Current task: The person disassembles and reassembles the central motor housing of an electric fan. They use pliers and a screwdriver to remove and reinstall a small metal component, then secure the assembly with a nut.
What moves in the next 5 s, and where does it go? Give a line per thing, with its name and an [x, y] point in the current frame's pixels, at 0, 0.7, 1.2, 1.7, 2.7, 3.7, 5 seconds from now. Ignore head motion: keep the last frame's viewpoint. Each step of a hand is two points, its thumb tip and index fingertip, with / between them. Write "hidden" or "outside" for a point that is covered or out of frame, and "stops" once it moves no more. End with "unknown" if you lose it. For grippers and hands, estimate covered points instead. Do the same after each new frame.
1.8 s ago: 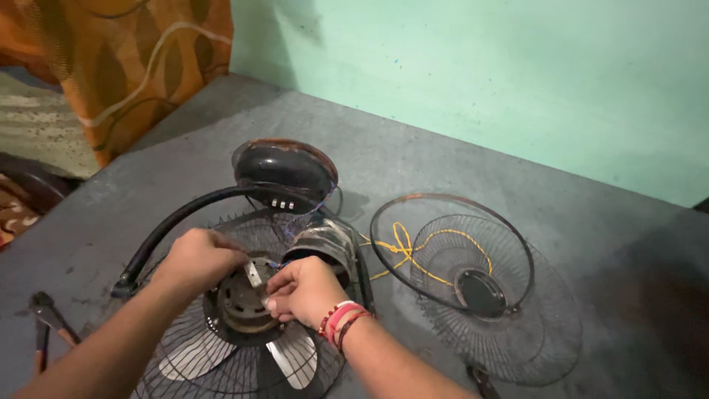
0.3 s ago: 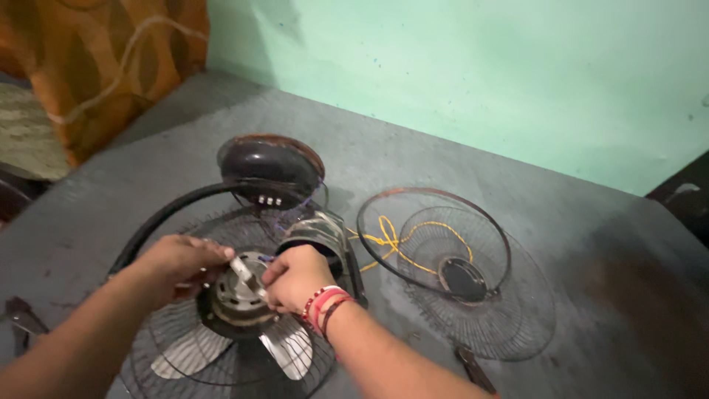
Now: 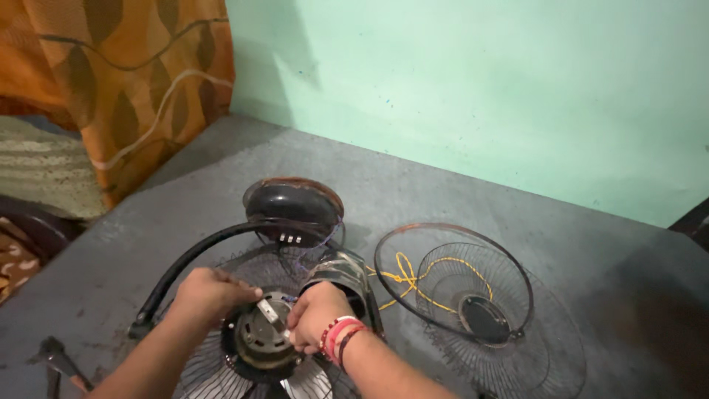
small silver metal bracket: [270, 314] [280, 312] [279, 322] [277, 318] [264, 317] [273, 315] [251, 321]
left hand: [260, 291]/[248, 294] [264, 307]/[257, 297] [266, 300]/[249, 293] [257, 302]/[246, 294] [251, 309]/[247, 301] [282, 342]/[271, 340] [276, 355]/[262, 346]
right hand: [295, 338]/[291, 326] [302, 344]/[303, 339] [298, 352]/[311, 343] [296, 351]/[304, 347] [294, 345]/[300, 336] [287, 297]/[262, 279] [276, 329]/[260, 307]

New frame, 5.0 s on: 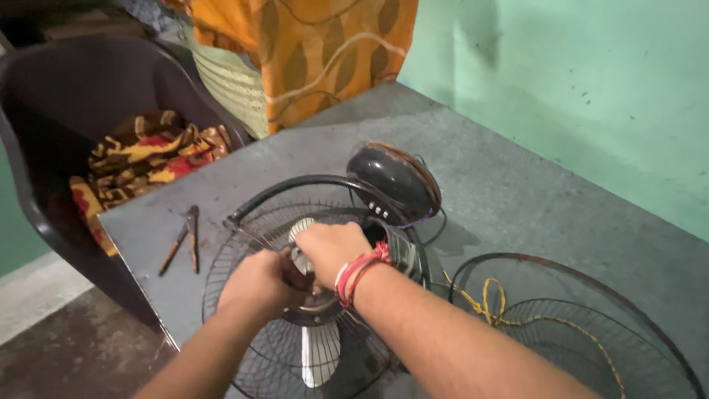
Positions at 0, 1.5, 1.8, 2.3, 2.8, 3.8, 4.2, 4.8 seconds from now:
small silver metal bracket: [299, 262] [304, 274] [294, 271] [273, 244] [248, 211] [327, 374] outside outside
left hand: [304, 301]/[300, 287] [309, 319]/[322, 303] [302, 278]/[290, 271] [304, 274]/[305, 277] [281, 230]/[287, 232] [346, 372]/[341, 366] outside outside
right hand: [317, 280]/[312, 254] [307, 277]/[317, 257] [310, 270]/[318, 255] [300, 249]/[296, 225] [291, 220]/[290, 226] [376, 393]/[395, 393] outside outside

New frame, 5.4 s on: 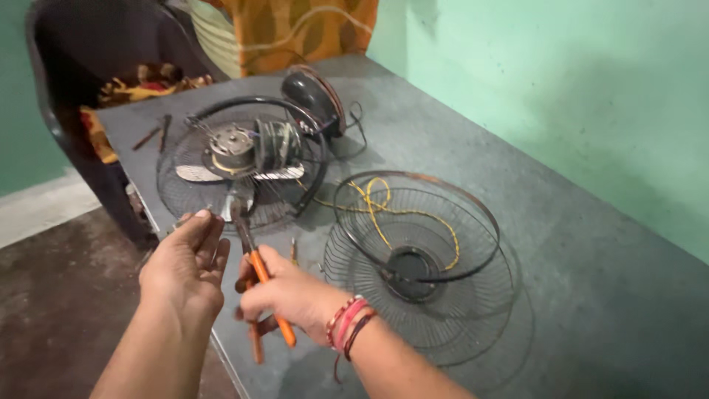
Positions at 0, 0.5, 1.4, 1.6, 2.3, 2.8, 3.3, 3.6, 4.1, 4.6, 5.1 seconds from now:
small silver metal bracket: [184, 222] hidden hidden [173, 228] [171, 217] [160, 217] [157, 210] [159, 204] [159, 209] [167, 191] [164, 189]
large orange-handled pliers: [254, 269] [233, 257] [255, 254] [261, 243] [260, 244] [256, 246] [261, 246] [266, 241] [269, 244] [274, 233] [268, 229]
left hand: [204, 219]/[193, 217] [166, 215]/[170, 217] [193, 220]/[197, 220] [205, 205]/[207, 208] [195, 200]/[187, 211] [183, 210]/[172, 215] [189, 204]/[180, 209] [194, 200]/[185, 204] [193, 207]/[176, 212] [202, 189]/[188, 191] [198, 187]/[190, 186]
right hand: [243, 307]/[244, 281] [243, 324]/[240, 259] [275, 284]/[273, 257] [279, 262]/[278, 252] [281, 272]/[277, 243] [280, 267]/[265, 245] [288, 263]/[277, 251] [292, 260]/[280, 246] [294, 262]/[277, 245] [296, 251]/[287, 236] [294, 246]/[277, 224]

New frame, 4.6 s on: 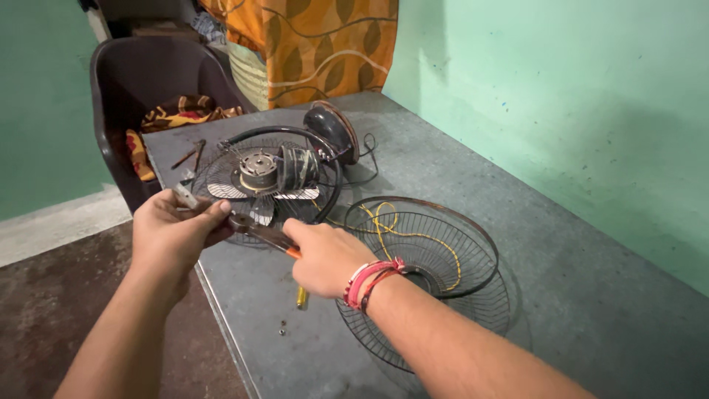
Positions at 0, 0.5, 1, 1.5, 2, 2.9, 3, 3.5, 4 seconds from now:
large orange-handled pliers: [285, 244] [280, 240] [273, 239] [273, 248] [268, 259] [263, 254] [261, 255] [265, 268] [268, 272]
left hand: [225, 203]/[213, 204] [221, 200]/[215, 199] [214, 200]/[198, 208] [220, 198]/[220, 195] [214, 205]/[221, 201] [210, 206]/[214, 201] [209, 203]/[213, 197] [210, 208]/[217, 201] [217, 216]/[224, 209]
right hand: [304, 261]/[296, 248] [302, 257]/[288, 237] [297, 254]/[291, 239] [289, 265]/[275, 252] [281, 292]/[268, 274] [275, 278]/[268, 262] [270, 286]/[265, 270] [275, 303]/[261, 280] [281, 308]/[266, 285]

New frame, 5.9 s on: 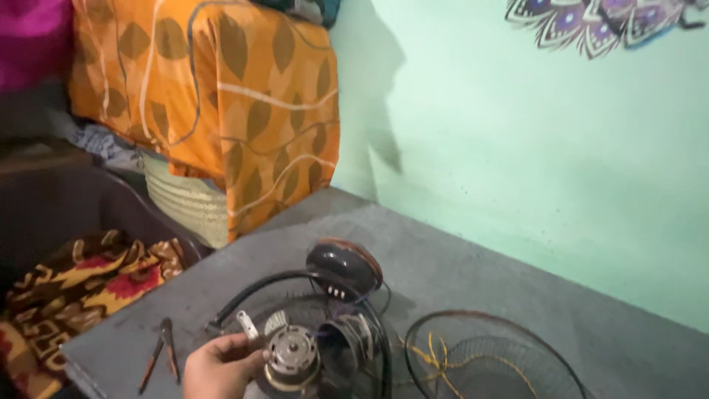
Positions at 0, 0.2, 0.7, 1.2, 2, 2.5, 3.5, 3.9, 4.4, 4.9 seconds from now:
small silver metal bracket: [251, 330] [271, 318] [289, 322] [292, 359] [285, 359] [290, 347] [284, 350] [288, 352] [288, 356] [292, 358]
left hand: [267, 353]/[263, 342] [280, 346]/[277, 335] [284, 347]/[284, 338] [273, 359]/[268, 340] [267, 358]/[275, 344] [268, 349]/[277, 338] [271, 353]/[276, 342] [275, 336]/[268, 346] [288, 347]/[270, 349] [290, 348]/[272, 346]

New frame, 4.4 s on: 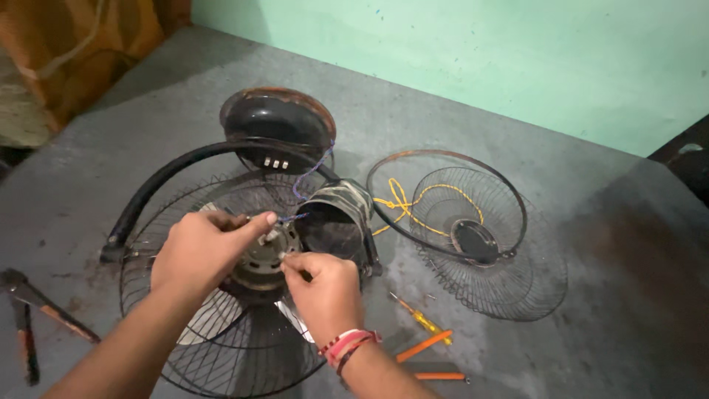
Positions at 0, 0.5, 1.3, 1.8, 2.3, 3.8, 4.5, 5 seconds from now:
small silver metal bracket: [270, 235] [272, 236] [271, 229] [269, 231] [264, 232] [274, 240] [280, 254] [275, 257]
left hand: [268, 225]/[235, 237] [267, 226]/[233, 234] [272, 237]/[236, 244] [274, 246]/[236, 243] [279, 250]/[225, 249] [229, 234]/[248, 207] [239, 240]/[248, 225] [242, 241]/[242, 230]
right hand: [284, 267]/[285, 260] [286, 252]/[293, 249] [282, 251]/[289, 260] [286, 257]/[286, 255] [284, 266]/[290, 266] [301, 260]/[301, 253] [309, 284]/[316, 281] [306, 289]/[310, 279]

